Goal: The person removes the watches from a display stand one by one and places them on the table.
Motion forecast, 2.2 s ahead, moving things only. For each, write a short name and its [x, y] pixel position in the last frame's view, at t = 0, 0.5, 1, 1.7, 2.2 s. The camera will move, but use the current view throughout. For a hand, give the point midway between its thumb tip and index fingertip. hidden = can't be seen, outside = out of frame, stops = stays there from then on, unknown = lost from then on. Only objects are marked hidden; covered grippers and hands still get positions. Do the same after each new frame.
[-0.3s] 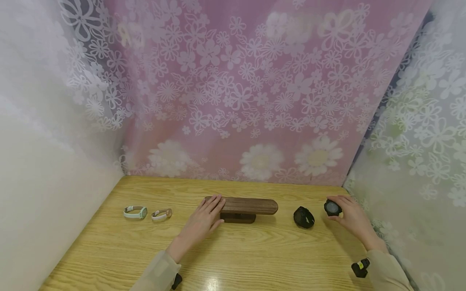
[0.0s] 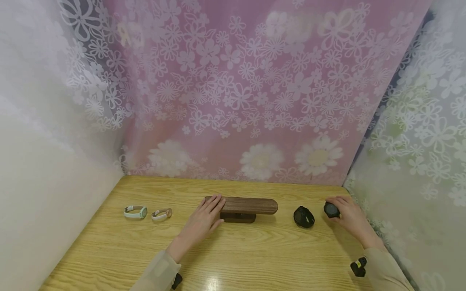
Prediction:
black round-faced watch: [331, 210] [328, 214] stops
right hand: [332, 209] [328, 214] [324, 217] [326, 216] [326, 214]

